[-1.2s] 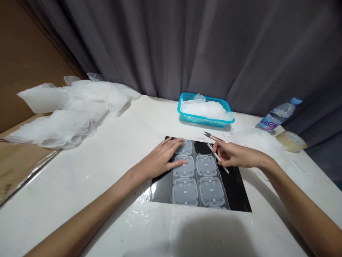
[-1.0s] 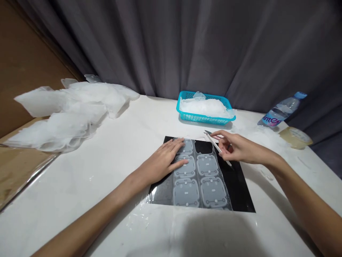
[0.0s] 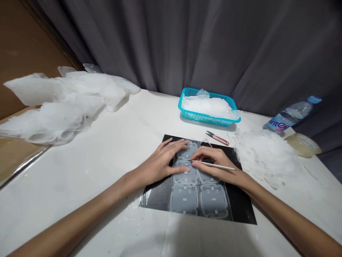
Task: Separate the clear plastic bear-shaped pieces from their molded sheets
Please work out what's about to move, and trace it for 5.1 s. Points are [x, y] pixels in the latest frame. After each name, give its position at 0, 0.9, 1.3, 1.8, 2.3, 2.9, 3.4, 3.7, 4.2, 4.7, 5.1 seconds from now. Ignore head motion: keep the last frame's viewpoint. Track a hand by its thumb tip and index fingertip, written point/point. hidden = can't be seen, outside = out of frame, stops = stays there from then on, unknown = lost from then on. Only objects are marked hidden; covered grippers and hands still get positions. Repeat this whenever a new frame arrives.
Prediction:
white tweezers: [213, 165] [217, 171] [210, 175] [216, 181] [221, 180] [242, 150] [234, 167] [219, 177] [221, 176] [228, 174] [230, 174]
clear plastic bear-shaped piece: [188, 151] [188, 151] [188, 151] [184, 147] [184, 149] [197, 143] [187, 168] [185, 168] [182, 161] [183, 163] [183, 165]
left hand: [189, 170]/[190, 148] [190, 170]/[191, 150] [191, 170]/[191, 149] [191, 159]/[178, 161] [190, 160]/[177, 167] [191, 160]/[182, 138] [191, 167]/[196, 165] [192, 168]/[197, 165] [193, 160]/[190, 159] stops
right hand: [195, 164]/[192, 163] [198, 166]/[193, 167] [193, 167]/[188, 166] [196, 161]/[188, 154] [197, 158]/[191, 154] [212, 146]/[206, 146] [211, 155]/[202, 151] [201, 167]/[193, 158] [201, 162]/[196, 156] [201, 165]/[198, 164] [203, 161]/[201, 163]

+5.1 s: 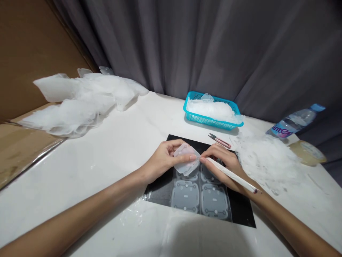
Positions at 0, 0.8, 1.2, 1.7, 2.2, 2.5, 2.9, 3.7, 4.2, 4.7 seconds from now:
white tweezers: [230, 174] [223, 183] [229, 155] [233, 165] [232, 162] [232, 161] [232, 162] [238, 111] [241, 173] [239, 182]
clear molded plastic sheet: [200, 184] [201, 181] [201, 182] [201, 182] [201, 182] [201, 182] [201, 182] [197, 179] [193, 178] [198, 177]
clear plastic bear-shaped piece: [186, 159] [165, 139] [184, 155] [189, 163] [191, 165] [192, 165] [192, 165] hidden hidden hidden
left hand: [197, 158]/[191, 156] [171, 129]/[168, 134] [190, 141]/[187, 144] [194, 148]/[191, 153] [198, 151]/[193, 154] [198, 155]/[193, 155] [198, 155]/[193, 156] [193, 176]/[199, 157] [199, 175]/[203, 155] [208, 181]/[210, 156]
right hand: [205, 159]/[203, 162] [205, 157]/[203, 160] [216, 141]/[214, 141] [205, 154]/[201, 159] [200, 158]/[202, 162] [202, 160]/[202, 162] [202, 162]/[201, 164] [230, 100]/[229, 108] [220, 170]/[217, 170] [220, 177]/[216, 178]

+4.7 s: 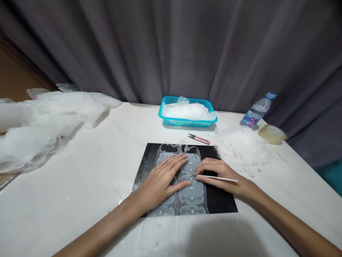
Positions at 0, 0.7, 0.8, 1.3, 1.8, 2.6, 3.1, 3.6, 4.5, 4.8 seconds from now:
white tweezers: [217, 178] [219, 191] [217, 192] [230, 148] [225, 184] [216, 187] [215, 190] [212, 189] [214, 187] [218, 187]
clear plastic bear-shaped piece: [191, 164] [191, 164] [191, 164] [205, 139] [181, 174] [176, 170] [177, 169] [176, 172] [178, 178] [178, 179]
left hand: [191, 184]/[190, 159] [193, 184]/[190, 159] [193, 185]/[190, 159] [192, 183]/[187, 150] [190, 172]/[191, 161] [186, 163]/[184, 164] [187, 163]/[184, 166] [183, 158]/[180, 162] [189, 176]/[184, 172] [189, 179]/[184, 172]
right hand: [200, 178]/[197, 179] [199, 180]/[200, 182] [197, 178]/[197, 179] [215, 142]/[210, 141] [202, 174]/[189, 163] [195, 169]/[192, 168] [194, 170]/[192, 172] [196, 169]/[192, 168] [192, 179]/[189, 172] [192, 180]/[192, 179]

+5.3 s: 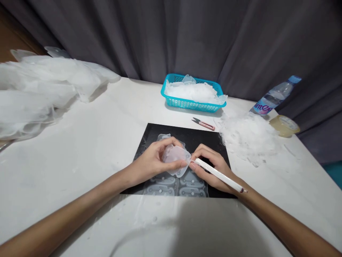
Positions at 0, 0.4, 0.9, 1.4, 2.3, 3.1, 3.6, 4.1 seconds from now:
white tweezers: [219, 175] [215, 178] [218, 158] [221, 182] [287, 133] [193, 159] [189, 162] [192, 172]
clear molded plastic sheet: [177, 179] [177, 181] [184, 161] [182, 170] stops
clear plastic bear-shaped piece: [176, 160] [177, 162] [171, 181] [173, 170] [253, 119] hidden hidden hidden
left hand: [189, 163]/[183, 157] [189, 166]/[183, 155] [184, 188]/[181, 174] [186, 173]/[181, 163] [176, 165]/[180, 142] [169, 164]/[172, 145] stops
right hand: [192, 165]/[193, 166] [194, 167]/[194, 167] [205, 145]/[205, 146] [198, 163]/[193, 166] [265, 116]/[266, 121] [174, 158]/[173, 160] stops

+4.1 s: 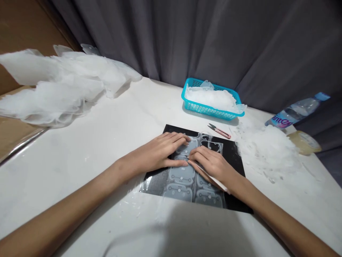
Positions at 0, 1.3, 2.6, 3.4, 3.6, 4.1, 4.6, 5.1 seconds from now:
white tweezers: [210, 176] [232, 142] [230, 167] [215, 168] [218, 166] [216, 172] [212, 171] [220, 172]
clear plastic bear-shaped piece: [186, 148] [195, 133] [188, 152] [182, 151] [181, 147] [178, 155] [174, 141] [181, 146]
left hand: [188, 165]/[191, 146] [188, 160]/[172, 161] [197, 152]/[193, 147] [192, 143]/[186, 147] [189, 139]/[184, 141] [193, 149]/[188, 152] [184, 130]/[178, 137] [192, 136]/[187, 140]
right hand: [191, 162]/[190, 162] [213, 129]/[207, 131] [204, 150]/[202, 154] [196, 154]/[196, 156] [197, 152]/[197, 157] [197, 154]/[193, 155] [199, 149]/[197, 155] [203, 149]/[202, 153]

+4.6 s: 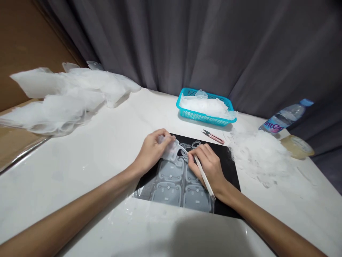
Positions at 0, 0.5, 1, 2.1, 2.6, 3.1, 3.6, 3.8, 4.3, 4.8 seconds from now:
white tweezers: [205, 178] [212, 178] [211, 172] [205, 179] [211, 171] [199, 230] [197, 223] [205, 236] [226, 213] [214, 201]
clear plastic bear-shaped piece: [169, 148] [176, 153] [176, 148] [176, 153] [170, 137] [164, 131] [173, 154] [167, 154] [148, 179] [144, 186]
left hand: [178, 137]/[172, 144] [184, 143]/[180, 147] [187, 152]/[178, 146] [184, 160]/[178, 153] [176, 142]/[171, 137] [161, 132]/[167, 127] [180, 161]/[186, 148] [174, 157]/[174, 152] [164, 171]/[155, 175] [172, 169]/[172, 151]
right hand: [193, 155]/[190, 162] [195, 156]/[194, 159] [195, 155]/[194, 157] [189, 162]/[189, 165] [199, 152]/[195, 153] [173, 221]/[182, 200] [184, 215]/[183, 208] [191, 207]/[188, 206] [204, 187]/[217, 182] [199, 176]/[204, 180]

